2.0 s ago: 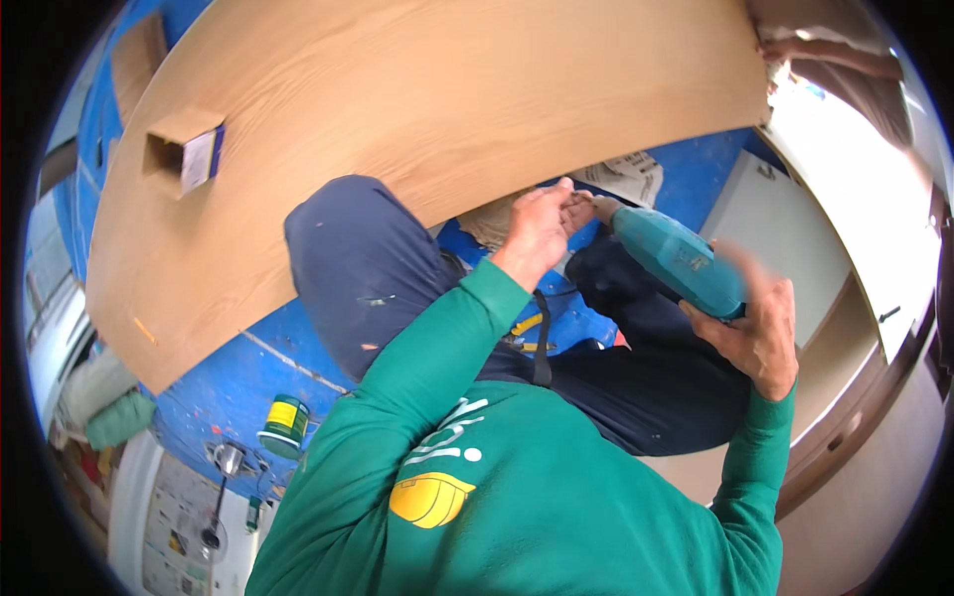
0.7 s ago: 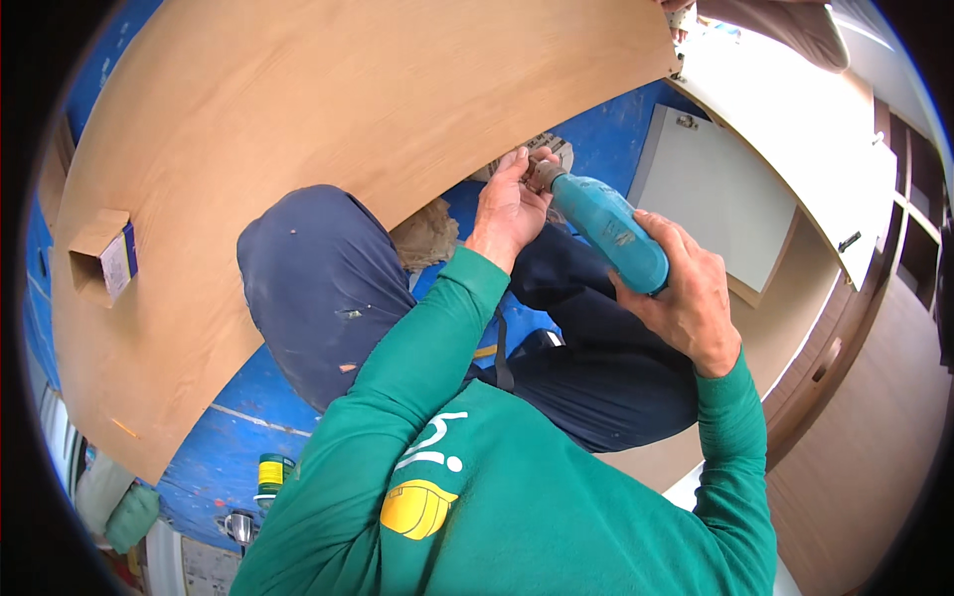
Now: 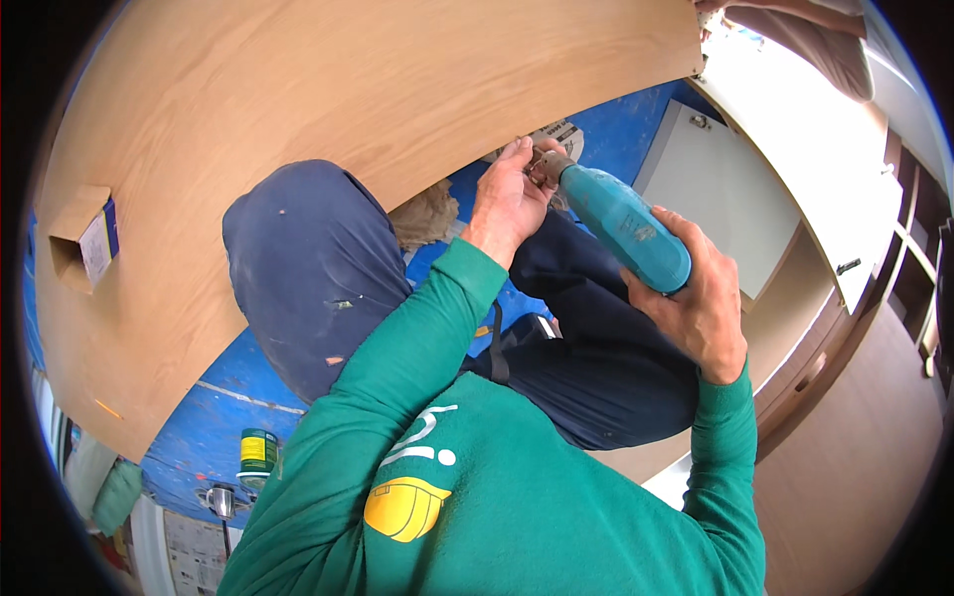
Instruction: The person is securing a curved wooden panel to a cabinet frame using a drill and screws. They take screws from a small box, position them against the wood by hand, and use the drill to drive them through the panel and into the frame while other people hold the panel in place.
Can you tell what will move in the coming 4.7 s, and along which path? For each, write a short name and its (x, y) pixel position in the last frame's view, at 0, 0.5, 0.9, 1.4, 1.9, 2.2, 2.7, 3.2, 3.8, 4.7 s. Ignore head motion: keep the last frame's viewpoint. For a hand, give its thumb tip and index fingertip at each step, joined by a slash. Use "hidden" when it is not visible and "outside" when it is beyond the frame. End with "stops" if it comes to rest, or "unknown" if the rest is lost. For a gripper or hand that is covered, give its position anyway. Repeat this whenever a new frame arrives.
teal electric drill: (622, 225) (627, 222) (629, 222) (629, 224) (627, 222) (623, 222) (615, 211) (600, 196) (603, 184) (621, 222)
small dark screw: (529, 152) (525, 143) (519, 143) (518, 142) (519, 140) (517, 138) (517, 135) hidden hidden hidden
left hand: (524, 139)/(537, 134) (565, 148)/(607, 180) (595, 159)/(616, 185) (591, 159)/(614, 184) (586, 156)/(615, 183) (580, 154)/(615, 184) (576, 148)/(610, 176) (557, 142)/(600, 170) (553, 135)/(597, 160) (97, 192)/(94, 188)
right hand: (633, 276)/(656, 214) (632, 268)/(656, 207) (632, 270)/(657, 211) (630, 266)/(656, 208) (628, 265)/(653, 206) (625, 263)/(650, 204) (617, 257)/(639, 195) (610, 247)/(621, 182) (615, 226)/(622, 169) (653, 273)/(667, 200)

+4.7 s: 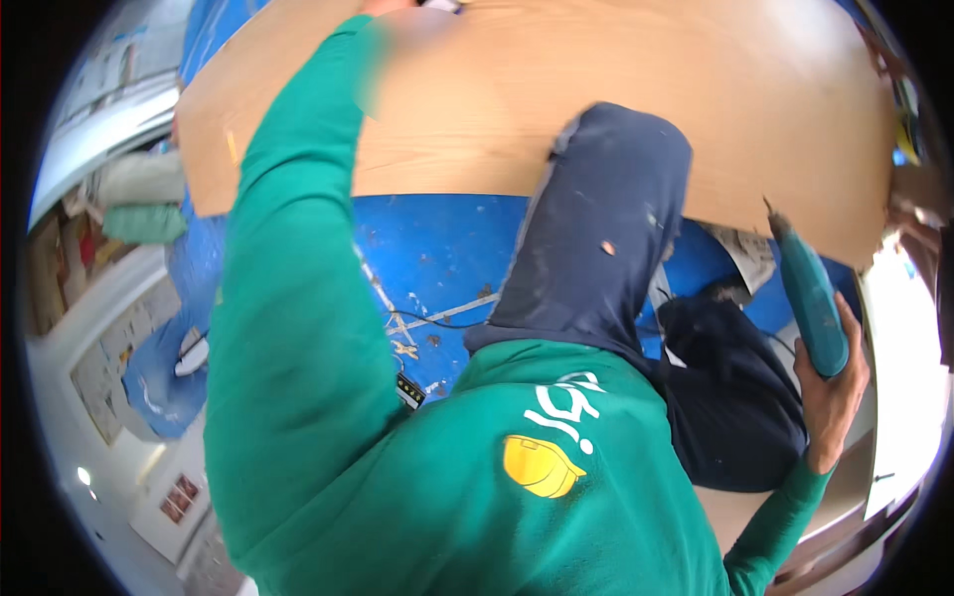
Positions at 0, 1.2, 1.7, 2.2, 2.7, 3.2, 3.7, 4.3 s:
teal electric drill: (809, 298) (793, 257) (690, 259) (682, 239) (588, 322) (562, 344) (581, 339) (563, 307)
small dark screw: hidden hidden hidden hidden hidden (499, 271) (524, 250) (553, 226)
left hand: (403, 3)/outside (363, 45)/(364, 36) (375, 34)/(368, 36) (405, 182)/(405, 177) (509, 263)/(522, 267) (486, 259)/(501, 260) (516, 242)/(533, 240) (548, 217)/(565, 223)
right hand: (809, 346)/(840, 293) (784, 303)/(821, 262) (689, 307)/(719, 259) (680, 279)/(706, 241) (592, 375)/(614, 312) (569, 389)/(586, 330) (577, 390)/(610, 332) (550, 384)/(583, 304)

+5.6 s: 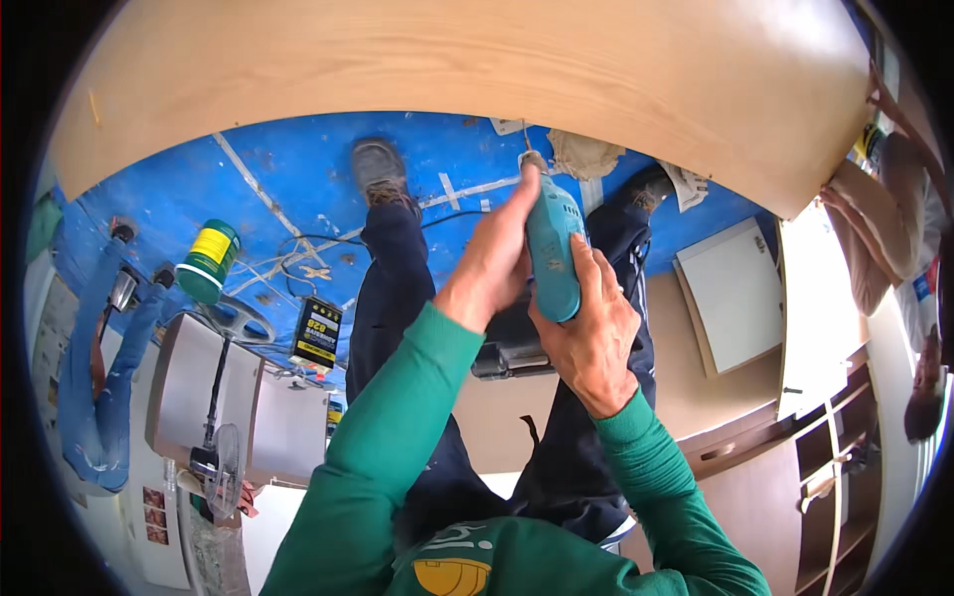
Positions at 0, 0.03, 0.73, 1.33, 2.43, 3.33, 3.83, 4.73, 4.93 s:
teal electric drill: (553, 243) (552, 245) (553, 244) (554, 244) (554, 235) (556, 229) (552, 215) (550, 206) (553, 204)
left hand: (537, 174)/(563, 192) (545, 191)/(573, 212) (573, 219)/(583, 236) (574, 219)/(581, 236) (574, 203)/(586, 223) (574, 198)/(581, 214) (567, 186)/(576, 199) (557, 172)/(573, 186) (563, 170)/(575, 183)
right hand: (541, 307)/(580, 235) (543, 307)/(579, 235) (544, 313)/(579, 240) (541, 311)/(578, 239) (549, 300)/(581, 230) (553, 292)/(579, 222) (552, 279)/(570, 206) (563, 274)/(559, 200) (566, 270)/(569, 196)

